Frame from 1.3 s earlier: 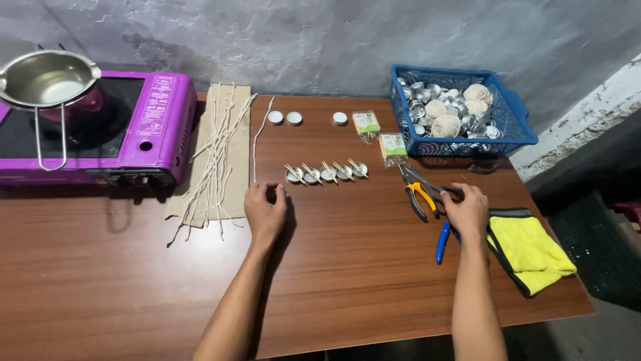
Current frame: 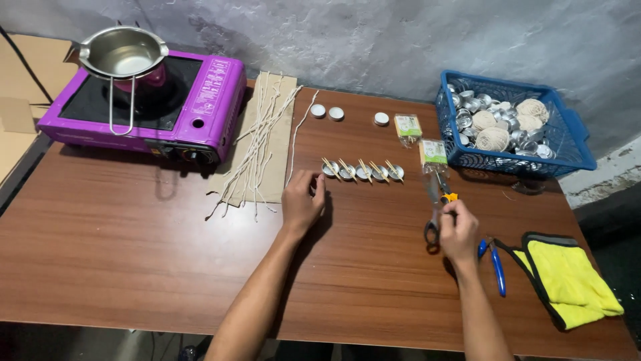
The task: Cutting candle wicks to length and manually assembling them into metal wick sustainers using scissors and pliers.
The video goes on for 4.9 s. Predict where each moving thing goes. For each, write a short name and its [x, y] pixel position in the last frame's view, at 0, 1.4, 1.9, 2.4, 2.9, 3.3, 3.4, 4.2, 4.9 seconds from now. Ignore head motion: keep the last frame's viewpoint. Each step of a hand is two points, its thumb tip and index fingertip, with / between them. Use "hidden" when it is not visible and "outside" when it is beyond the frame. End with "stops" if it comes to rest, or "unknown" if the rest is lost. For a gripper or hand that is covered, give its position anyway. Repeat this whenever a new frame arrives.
black-handled scissors: [437, 209] [403, 218] [409, 219] [401, 213] [386, 224] [377, 227] stops
white wick string: [263, 169] [268, 167] [324, 180] [348, 189] [356, 194] [360, 201] [360, 202] stops
left hand: [322, 177]/[322, 179] [265, 162]/[260, 160] [319, 181]/[315, 182] [342, 189]/[342, 191] [352, 195]/[355, 198] [359, 202]/[360, 204] stops
right hand: [447, 216]/[444, 214] [409, 234]/[421, 229] [422, 238]/[430, 227] [415, 234]/[404, 230] [387, 238]/[388, 251] [378, 242]/[380, 253] [377, 242]/[381, 254] stops

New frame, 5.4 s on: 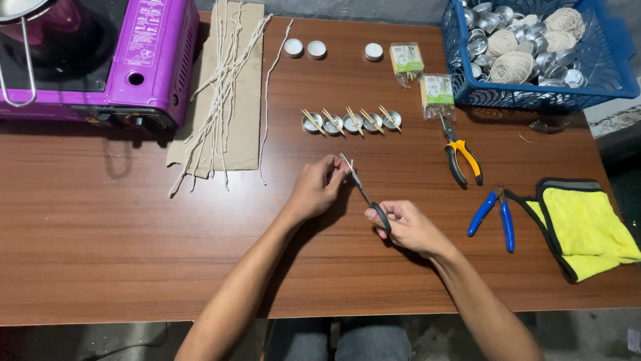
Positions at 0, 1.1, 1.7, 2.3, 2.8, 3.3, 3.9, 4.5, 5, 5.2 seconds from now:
black-handled scissors: [366, 196] [514, 155] [510, 151] [506, 143] [512, 146] stops
white wick string: [347, 170] [242, 122] [241, 121] [238, 133] stops
left hand: [348, 172]/[343, 173] [231, 140]/[244, 121] [241, 123]/[239, 116] [339, 300]/[346, 289] unknown
right hand: [366, 212]/[378, 228] [505, 162]/[522, 166] [501, 164]/[515, 159] [491, 153]/[507, 153] [474, 154]/[493, 147] [472, 156]/[490, 149] [425, 108]/[420, 102] [415, 81]/[414, 76] [408, 76]/[413, 78] [411, 78]/[415, 79]

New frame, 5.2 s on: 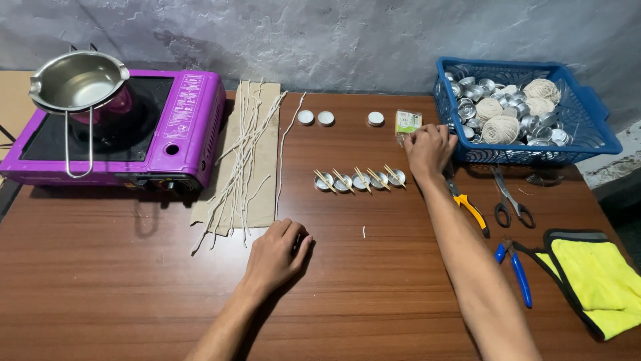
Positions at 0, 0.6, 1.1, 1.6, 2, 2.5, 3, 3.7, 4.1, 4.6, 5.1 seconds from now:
short white wick piece: [364, 232] [364, 232] [364, 232] [364, 232] [364, 232] [364, 232] [364, 232] [364, 232] [364, 232] [375, 232] [382, 229]
pair of wooden toothpicks: [403, 140] [423, 155] [381, 230] [370, 243] [367, 246] [366, 245] [364, 240] [366, 238] [361, 227] [363, 232] [367, 233]
left hand: [310, 239]/[304, 239] [309, 237]/[302, 238] [341, 241]/[347, 225] [354, 248]/[357, 242] [354, 249]/[353, 244] [356, 249]/[356, 242] [355, 244]/[356, 237] [355, 240]/[358, 237] [347, 236]/[349, 233] [348, 239]/[352, 236] [351, 241]/[353, 238]
right hand: [409, 138]/[413, 139] [433, 169]/[438, 170] [396, 235]/[397, 236] [384, 248]/[384, 248] [382, 250]/[384, 250] [380, 249]/[379, 248] [376, 243]/[372, 240] [378, 239]/[374, 238] [375, 228]/[366, 220] [380, 229]/[377, 229] [385, 228]/[381, 227]

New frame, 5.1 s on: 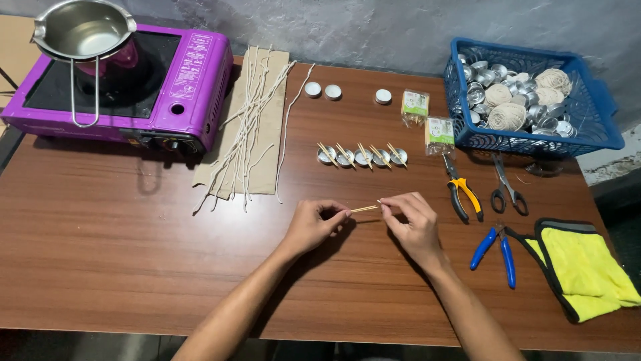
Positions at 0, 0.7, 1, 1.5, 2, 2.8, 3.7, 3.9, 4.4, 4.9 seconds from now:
short white wick piece: [380, 205] [373, 209] [368, 212] [366, 211] [368, 212] [366, 220] [368, 230] stops
left hand: [348, 215]/[351, 213] [347, 215]/[350, 213] [348, 214]/[351, 214] [349, 217]/[352, 215] [349, 217]/[351, 216] [351, 219]/[353, 219] [353, 219]/[356, 217] [359, 211]/[364, 206] [358, 211]/[354, 219] [357, 206]/[352, 218]
right hand: [383, 205]/[379, 204] [381, 215]/[377, 215] [374, 217]/[371, 220] [369, 218]/[369, 222] [366, 222]/[364, 218] [366, 229]/[364, 227] [373, 221]/[370, 215] [376, 214]/[373, 208] stops

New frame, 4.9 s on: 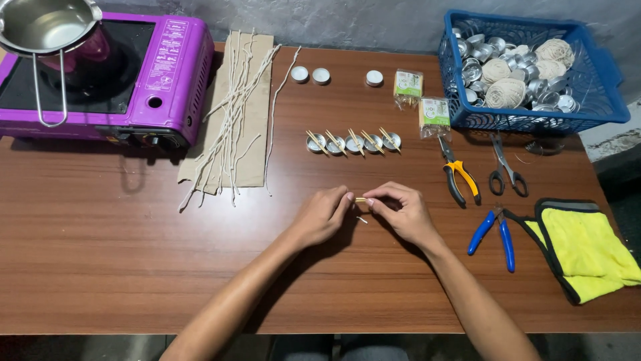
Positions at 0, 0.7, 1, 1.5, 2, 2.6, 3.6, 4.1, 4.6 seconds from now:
short white wick piece: [362, 220] [362, 220] [362, 220] [362, 220] [362, 220] [362, 220] [375, 201] [378, 194] [388, 195]
left hand: [349, 195]/[344, 208] [356, 205]/[348, 212] [353, 202]/[345, 215] [352, 197]/[348, 214] [354, 203]/[347, 213] [356, 206]/[350, 219] [344, 195]/[342, 210] [348, 198]/[345, 211] [348, 201]/[345, 213]
right hand: [368, 202]/[364, 195] [372, 204]/[369, 200] [368, 204]/[366, 201] [373, 205]/[371, 199] [371, 204]/[367, 200] [372, 206]/[367, 202] [378, 203]/[376, 201] [381, 196]/[383, 195] [388, 199]/[380, 188]

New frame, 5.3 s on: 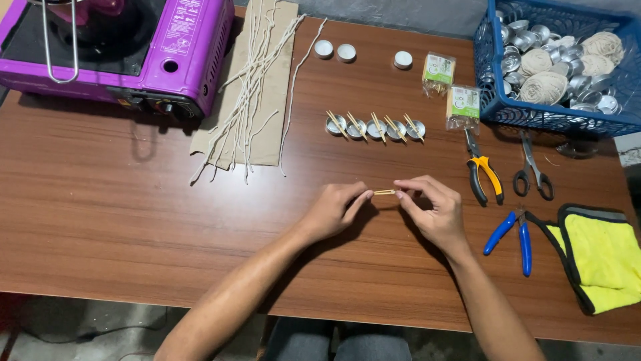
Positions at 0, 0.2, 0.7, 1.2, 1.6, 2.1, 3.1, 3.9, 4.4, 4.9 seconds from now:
short white wick piece: [398, 191] [395, 190] [390, 191] [409, 181] [402, 182] [394, 186] [382, 189] stops
right hand: [394, 192]/[393, 184] [395, 193]/[393, 187] [393, 194]/[392, 193] [411, 184]/[414, 181] [396, 188]/[404, 165] [398, 192]/[397, 185] [381, 196]/[382, 185] [382, 196]/[379, 184] [385, 195]/[380, 189] [387, 198]/[382, 195]

